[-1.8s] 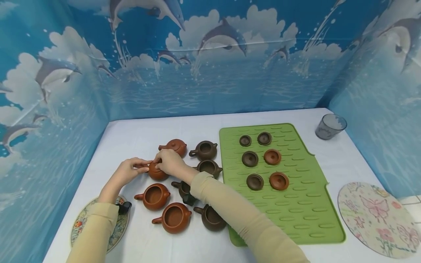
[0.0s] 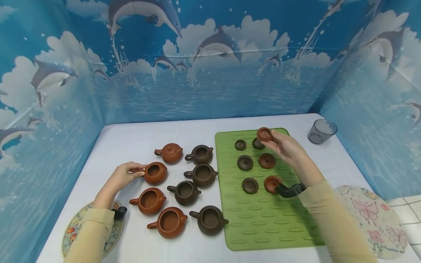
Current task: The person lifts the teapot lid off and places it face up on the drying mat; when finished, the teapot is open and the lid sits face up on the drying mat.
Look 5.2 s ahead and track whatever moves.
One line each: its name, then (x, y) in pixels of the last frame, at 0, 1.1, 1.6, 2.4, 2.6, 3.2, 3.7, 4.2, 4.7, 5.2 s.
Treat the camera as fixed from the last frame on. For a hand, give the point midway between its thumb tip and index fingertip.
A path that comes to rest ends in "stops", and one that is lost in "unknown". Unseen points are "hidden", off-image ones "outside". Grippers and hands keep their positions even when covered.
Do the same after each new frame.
red-brown clay teapot lid: (264, 134) (281, 151) stops
red-brown clay teapot lid: (171, 149) (171, 149) (171, 149) (171, 149) (171, 149) (170, 150) (169, 150) (169, 147) (202, 134) (273, 145)
left hand: (152, 170) (153, 170) (153, 170) (160, 150) (164, 147) (170, 149) stops
right hand: (274, 130) (292, 145) (293, 144) (240, 131) (214, 135) (176, 145) (174, 148) (175, 145) (211, 132) (279, 142)

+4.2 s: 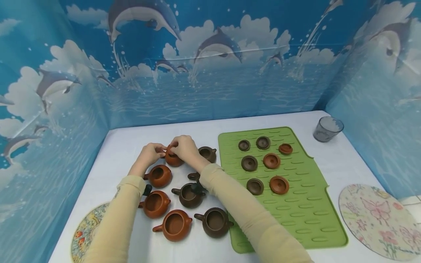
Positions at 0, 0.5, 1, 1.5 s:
red-brown clay teapot lid: (172, 150) (203, 136) (276, 145) hidden
right hand: (177, 147) (213, 133) (282, 142) unknown

